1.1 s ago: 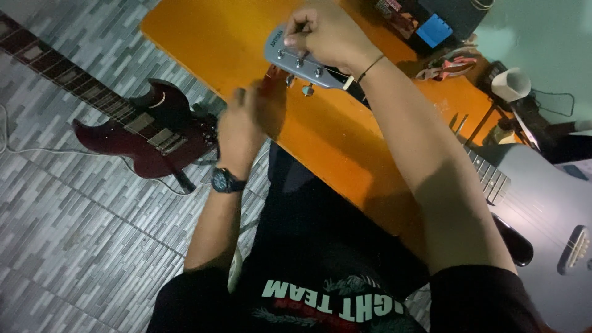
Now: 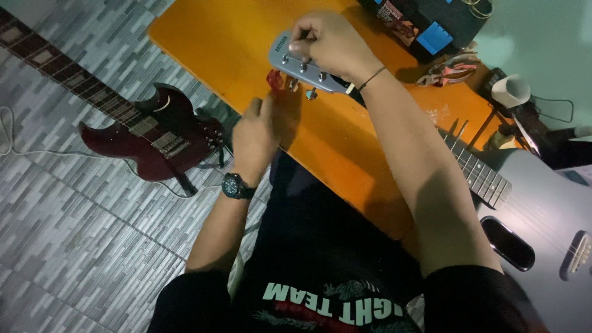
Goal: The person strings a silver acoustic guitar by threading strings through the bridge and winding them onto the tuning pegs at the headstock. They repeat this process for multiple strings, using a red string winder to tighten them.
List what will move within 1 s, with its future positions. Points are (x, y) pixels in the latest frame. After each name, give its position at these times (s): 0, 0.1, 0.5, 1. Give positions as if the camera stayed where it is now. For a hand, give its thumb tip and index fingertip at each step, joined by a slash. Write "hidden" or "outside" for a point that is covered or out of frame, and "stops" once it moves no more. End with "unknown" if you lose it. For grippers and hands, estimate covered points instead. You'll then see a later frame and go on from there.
red string winder: (276, 84) (277, 85) (276, 80) (264, 72)
left hand: (268, 129)/(269, 104) (269, 126)/(275, 109) (273, 86)/(271, 85) (249, 72)/(246, 77)
right hand: (292, 44)/(296, 49) (295, 44)/(295, 50) (292, 44)/(289, 42) (346, 60)/(346, 43)

